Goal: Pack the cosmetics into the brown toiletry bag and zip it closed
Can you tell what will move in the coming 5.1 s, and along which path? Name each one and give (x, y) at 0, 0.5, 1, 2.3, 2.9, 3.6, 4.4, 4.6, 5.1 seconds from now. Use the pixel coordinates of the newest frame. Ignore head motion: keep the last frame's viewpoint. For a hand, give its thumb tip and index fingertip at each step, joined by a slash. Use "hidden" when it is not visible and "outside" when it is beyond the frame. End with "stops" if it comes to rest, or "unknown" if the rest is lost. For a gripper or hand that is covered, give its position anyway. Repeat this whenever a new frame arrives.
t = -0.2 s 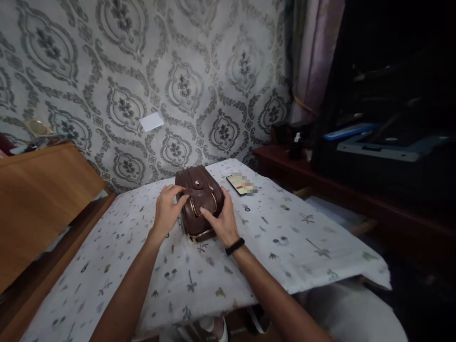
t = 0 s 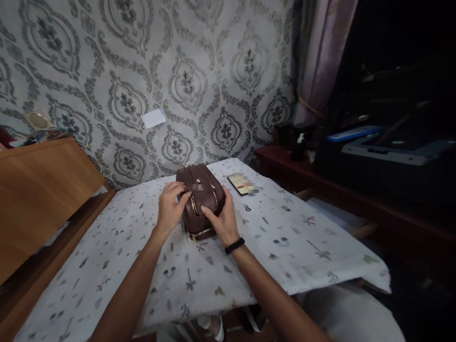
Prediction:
left hand: (190, 190)/(190, 194) (191, 199)/(193, 201) (214, 188)/(215, 187) (192, 195)/(192, 195) (191, 204)/(193, 204) (204, 225)/(208, 211) (214, 204)/(219, 201) (208, 195)/(211, 194) (211, 195)/(211, 195)
right hand: (203, 206)/(223, 186) (207, 203)/(222, 185) (215, 200)/(223, 185) (201, 207)/(223, 186) (202, 207)/(223, 186) (205, 207)/(222, 185) (225, 203)/(221, 189) (222, 204)/(221, 188) (218, 206)/(222, 189)

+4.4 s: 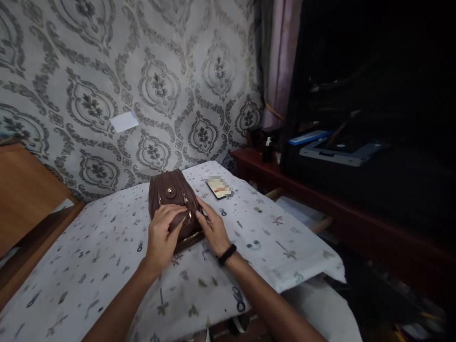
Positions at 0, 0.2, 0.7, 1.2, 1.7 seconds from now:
left hand: (183, 215)/(189, 210) (177, 205)/(181, 204) stops

